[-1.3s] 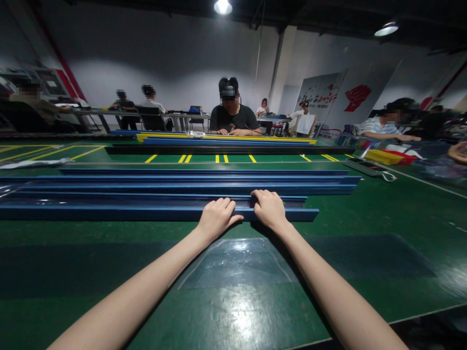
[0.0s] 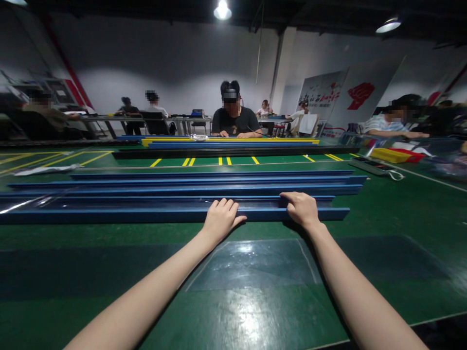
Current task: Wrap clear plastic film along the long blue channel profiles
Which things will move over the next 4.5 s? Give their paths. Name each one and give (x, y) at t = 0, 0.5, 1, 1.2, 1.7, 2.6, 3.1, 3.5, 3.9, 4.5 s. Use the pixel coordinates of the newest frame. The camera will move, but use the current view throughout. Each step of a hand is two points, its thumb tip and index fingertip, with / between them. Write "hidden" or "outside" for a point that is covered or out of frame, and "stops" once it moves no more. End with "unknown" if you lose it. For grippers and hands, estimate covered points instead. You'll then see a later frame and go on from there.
right hand: (291, 203)/(280, 195) (280, 199)/(272, 193) (264, 201)/(260, 198) (264, 202)/(260, 198) (274, 201)/(268, 196) stops

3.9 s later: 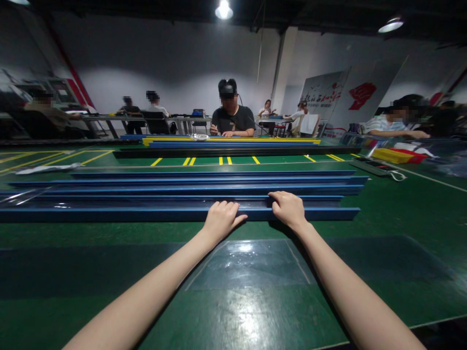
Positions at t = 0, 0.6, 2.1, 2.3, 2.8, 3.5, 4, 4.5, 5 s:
long blue channel profile with clear film: (176, 210) (176, 211) (176, 210) (176, 210) (176, 210) (176, 210) (177, 211) (178, 211) (186, 210)
left hand: (246, 217)/(235, 212) (247, 216)/(235, 209) (247, 216)/(235, 210) (247, 216)/(235, 210) (247, 216)/(236, 209) (247, 217)/(236, 211) (246, 216)/(235, 211) (246, 217)/(242, 208) (246, 217)/(244, 206)
right hand: (275, 202)/(268, 195) (276, 201)/(268, 195) (276, 202)/(268, 195) (276, 202)/(268, 195) (274, 201)/(269, 195) (259, 212)/(265, 210) (259, 214)/(265, 210) (262, 214)/(271, 210) (279, 211)/(289, 210)

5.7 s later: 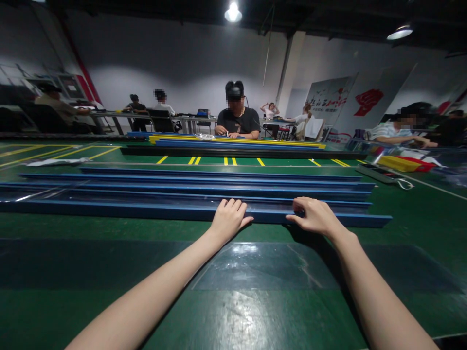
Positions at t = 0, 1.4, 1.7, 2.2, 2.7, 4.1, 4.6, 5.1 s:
right hand: (288, 215)/(297, 214) (277, 214)/(284, 215) (276, 215)/(281, 214) (268, 217)/(268, 212) stops

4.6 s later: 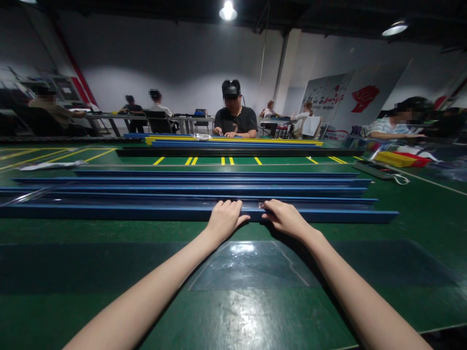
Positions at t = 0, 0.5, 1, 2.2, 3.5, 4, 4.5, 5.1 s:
long blue channel profile with clear film: (199, 209) (199, 209) (199, 209) (200, 209) (208, 209) (208, 209) (209, 209) (217, 209)
right hand: (264, 215)/(262, 212) (264, 216)/(263, 211) (263, 215)/(267, 212) (264, 215)/(274, 211) (268, 214)/(277, 211) (259, 215)/(268, 211) (261, 214)/(270, 210) (279, 212)/(289, 211)

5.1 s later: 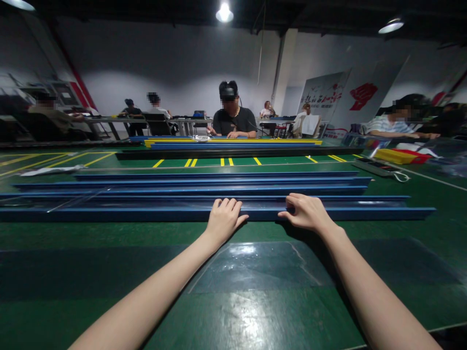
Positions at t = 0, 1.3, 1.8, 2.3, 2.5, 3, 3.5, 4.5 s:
right hand: (280, 212)/(290, 211) (270, 215)/(268, 207) (268, 216)/(265, 208) (266, 218)/(264, 209) (266, 218)/(263, 208) (266, 217)/(262, 207) (268, 214)/(263, 209) (262, 213)/(264, 213)

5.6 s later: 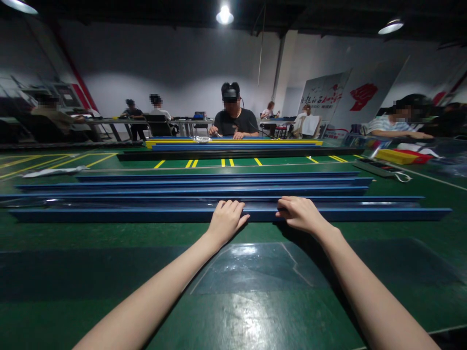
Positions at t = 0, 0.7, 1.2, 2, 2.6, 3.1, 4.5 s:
long blue channel profile with clear film: (231, 211) (233, 210) (236, 211) (247, 210) (253, 210) stops
right hand: (279, 212)/(283, 214) (275, 213)/(281, 211) (263, 213)/(270, 211) (276, 213)/(282, 211) (281, 213)/(288, 212) stops

